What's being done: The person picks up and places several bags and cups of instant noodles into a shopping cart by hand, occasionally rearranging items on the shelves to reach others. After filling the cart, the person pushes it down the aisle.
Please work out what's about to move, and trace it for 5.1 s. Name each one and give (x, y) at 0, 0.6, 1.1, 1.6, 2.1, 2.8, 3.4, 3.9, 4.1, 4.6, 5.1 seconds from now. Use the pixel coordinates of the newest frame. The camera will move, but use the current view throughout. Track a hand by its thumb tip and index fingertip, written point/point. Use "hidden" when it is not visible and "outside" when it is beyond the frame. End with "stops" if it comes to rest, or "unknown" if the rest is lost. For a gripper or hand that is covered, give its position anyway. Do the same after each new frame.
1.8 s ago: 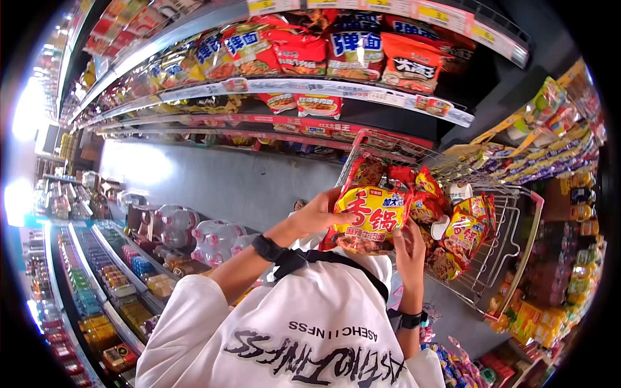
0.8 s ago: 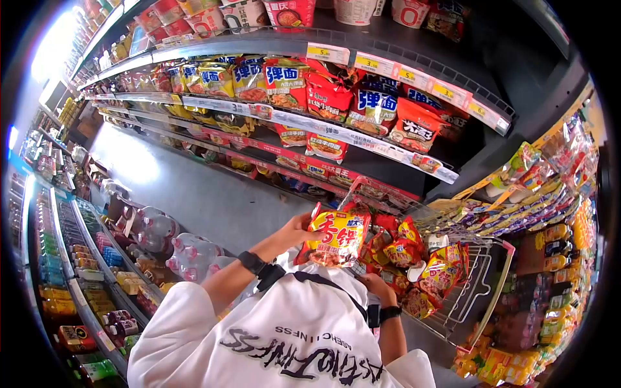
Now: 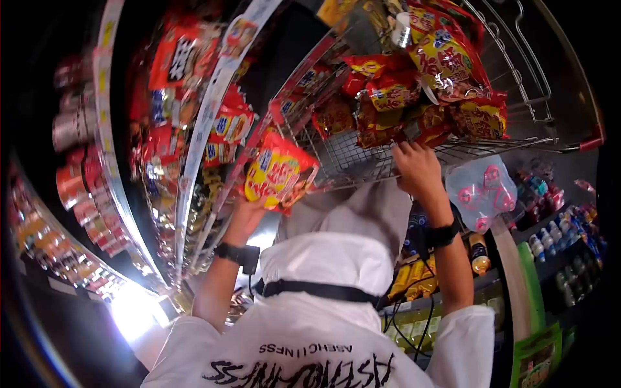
red and yellow noodle bag: (278, 175) (257, 98) (245, 76) (244, 69) (248, 66) hidden hidden hidden hidden hidden hidden
red and yellow noodle bag: (333, 116) (333, 116) (333, 116) (340, 119) (313, 99) (251, 79) (252, 71) (252, 67) (250, 61) stops
red and yellow noodle bag: (376, 66) (376, 66) (376, 66) (376, 66) (376, 66) (376, 66) (369, 65) (326, 75) (317, 84) (323, 96) (301, 79)
wire shopping cart: (427, 102) (401, 120) stops
left hand: (266, 197)/(261, 176) (242, 115)/(244, 109) (236, 89)/(236, 84) (241, 75)/(232, 79) (262, 100)/(258, 89) (240, 92)/(235, 86) (256, 77)/(229, 73) (260, 73)/(245, 65) (279, 79)/(276, 65) (283, 65)/(287, 57) (277, 67)/(285, 58)
right hand: (405, 171)/(400, 157) (396, 169)/(395, 139) (333, 120)/(337, 100) (332, 122)/(349, 128) (312, 115)/(335, 102) (347, 89)/(348, 71) (375, 75)/(371, 62) (332, 83)/(341, 69) (324, 81)/(333, 75) (328, 105)/(338, 94) (306, 83)/(317, 74)

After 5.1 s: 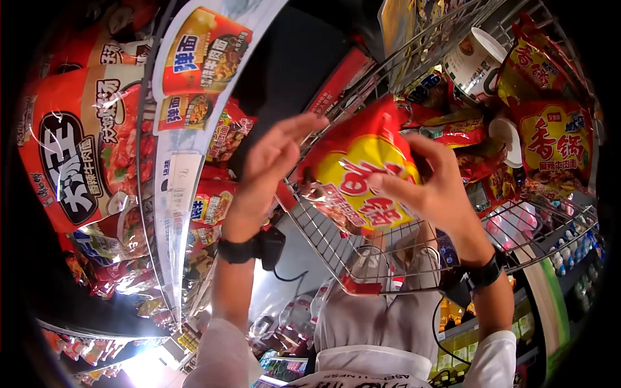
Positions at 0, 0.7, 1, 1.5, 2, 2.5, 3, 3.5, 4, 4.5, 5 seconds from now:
red and yellow noodle bag: (359, 173) (260, 79) (257, 62) (248, 64) (239, 58) (251, 62) (251, 62) (251, 62) (251, 62) hidden hidden
red and yellow noodle bag: (452, 127) (452, 127) (452, 127) (452, 127) (464, 125) (454, 150) (401, 166) (239, 146) (229, 139) (231, 152) (226, 148)
red and yellow noodle bag: (463, 157) (463, 157) (463, 157) (463, 157) (499, 159) (487, 186) (445, 218) (418, 191) (310, 132) (248, 111) (238, 100)
left hand: (295, 139)/(301, 110) (232, 95)/(241, 80) (258, 77)/(244, 78) (257, 69)/(258, 66) (253, 106)/(237, 74) (408, 205)/(381, 149) (387, 189)/(395, 181) (234, 197)/(242, 177) (229, 168)/(233, 157) (228, 180)/(232, 173) (259, 157)/(259, 138)
right hand: (375, 184)/(382, 154) (350, 140)/(363, 111) (425, 165)/(430, 148) (436, 165)/(439, 135) (448, 150)/(456, 129) (465, 206)/(482, 166) (461, 196)/(456, 177) (436, 202)/(441, 172) (341, 118)/(330, 81) (205, 59)/(191, 35) (239, 89)/(212, 69)

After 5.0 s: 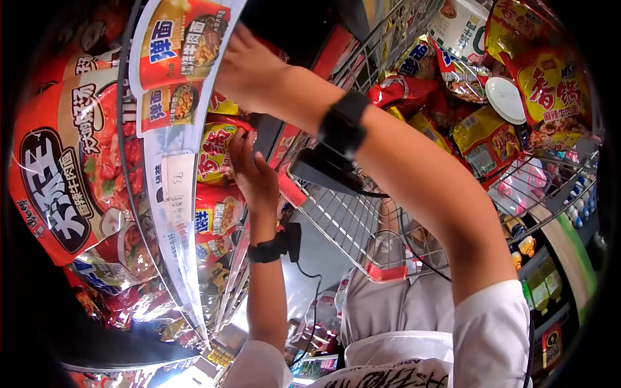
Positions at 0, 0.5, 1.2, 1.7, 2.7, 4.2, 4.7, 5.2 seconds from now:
red and yellow noodle bag: (221, 150) (209, 145) (214, 145) (214, 145) hidden hidden hidden hidden
red and yellow noodle bag: (225, 97) (223, 73) (233, 73) (233, 73) (233, 73) (233, 73) hidden hidden
red and yellow noodle bag: (397, 145) (397, 145) (389, 144) (384, 162) (230, 153) (221, 153) stops
red and yellow noodle bag: hidden (438, 144) (438, 144) (438, 144) (417, 164) (326, 152) (235, 69) (236, 73)
left hand: (257, 154)/(253, 134) (239, 136)/(229, 120) (246, 161)/(237, 152) (386, 209)/(358, 193) (202, 170)/(179, 172) (301, 173)/(277, 131) (225, 90)/(215, 83) (246, 154)/(225, 129)
right hand: (224, 86)/(193, 70) (235, 94)/(233, 71) (379, 143)/(387, 133) (394, 152)/(394, 124) (413, 159)/(405, 131) (347, 95)/(326, 107) (230, 69)/(244, 57) (253, 131)/(245, 70)

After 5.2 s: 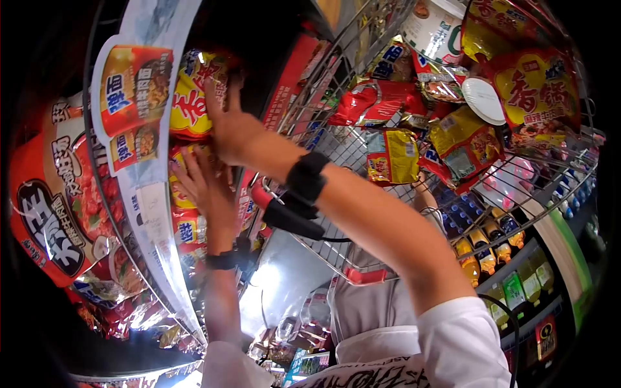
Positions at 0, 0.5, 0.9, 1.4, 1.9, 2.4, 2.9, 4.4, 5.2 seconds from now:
red and yellow noodle bag: (392, 157) (392, 157) (392, 157) (392, 157) (387, 176) (314, 189) (226, 216) (202, 186) (202, 186)
red and yellow noodle bag: (466, 144) (466, 144) (466, 144) (466, 144) (466, 144) (466, 144) (466, 144) (456, 141) (217, 153)
left hand: (221, 168)/(198, 146) (216, 174)/(202, 155) (285, 211)/(274, 198) (340, 184)/(342, 178) (348, 180)/(351, 181) (338, 169)/(358, 166) (252, 243)/(235, 212) (292, 229)/(269, 217) (241, 171)/(208, 155)
right hand: (223, 147)/(213, 87) (270, 163)/(256, 139) (364, 115)/(359, 84) (403, 138)/(409, 120) (397, 152)/(399, 144) (376, 181)/(376, 174) (282, 236)/(274, 200) (469, 163)/(447, 131) (241, 133)/(207, 106)

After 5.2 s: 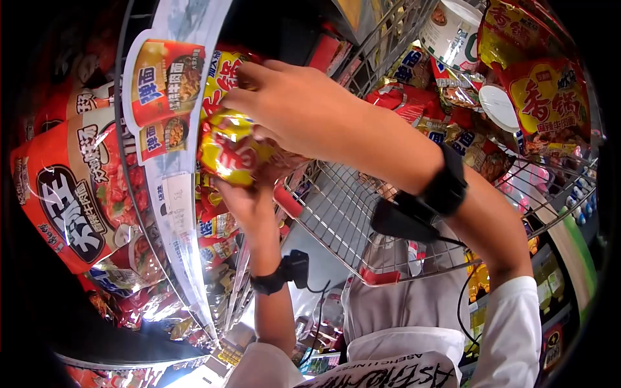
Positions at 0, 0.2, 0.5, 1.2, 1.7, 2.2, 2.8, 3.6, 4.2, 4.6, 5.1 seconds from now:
red and yellow noodle bag: (244, 147) (228, 133) (235, 118) (253, 87) (247, 96) stops
red and yellow noodle bag: (548, 99) (548, 99) (548, 99) (548, 99) (548, 99) (548, 99) (548, 99) (525, 137) (414, 196) (285, 122) (246, 29)
red and yellow noodle bag: (514, 34) (514, 34) (514, 34) (514, 34) (514, 34) (514, 34) (514, 34) (490, 75) (426, 78) (292, 61) (250, 6)
white and green noodle cup: (452, 31) (452, 31) (452, 31) (452, 31) (452, 31) (447, 24) (444, 55) hidden hidden (518, 108) (518, 108)
left hand: (266, 167)/(233, 150) (245, 149)/(222, 138) (253, 142)/(222, 138) (273, 130)/(236, 111) (278, 156)/(244, 132) (340, 275)/(329, 256) (369, 292)/(354, 271) (344, 146)/(314, 116) (248, 105)/(245, 82) (280, 134)/(255, 95) (222, 53)/(209, 39)
right hand: (268, 129)/(235, 102) (241, 110)/(212, 97) (236, 96)/(205, 81) (225, 98)/(216, 86) (381, 84)/(376, 62) (451, 49)/(439, 22) (443, 104)/(433, 79) (506, 74)/(500, 44) (421, 134)/(427, 69) (261, 41)/(269, 48) (202, 70)/(225, 11)

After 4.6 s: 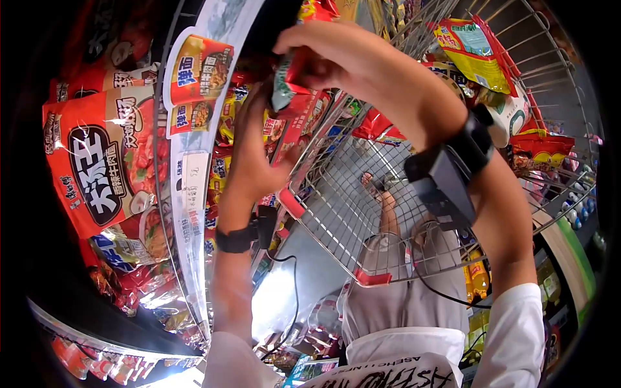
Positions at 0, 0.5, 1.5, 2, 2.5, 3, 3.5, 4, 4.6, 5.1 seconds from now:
red and yellow noodle bag: (296, 107) (267, 36) hidden hidden hidden hidden hidden hidden hidden hidden
red and yellow noodle bag: (303, 63) (268, 17) hidden hidden hidden hidden hidden hidden hidden hidden
red and yellow noodle bag: (474, 53) (474, 53) (474, 53) (474, 53) (474, 53) (454, 72) (299, 50) (264, 30) (263, 38) (285, 28)
left hand: (289, 123)/(270, 91) (241, 55)/(231, 43) (230, 49)/(205, 38) (242, 39)/(217, 32) (257, 52)/(210, 53) (444, 137)/(388, 75) (268, 90)/(260, 75) (248, 49)/(241, 46) (254, 56)/(248, 48) (279, 68)/(264, 50)
right hand: (278, 47)/(284, 53) (224, 68)/(246, 19) (244, 37)/(249, 29) (249, 42)/(260, 37) (463, 47)/(482, 20) (434, 121)/(472, 105) (290, 97)/(293, 67) (260, 57)/(270, 26) (247, 67)/(251, 62) (494, 140)/(487, 119)

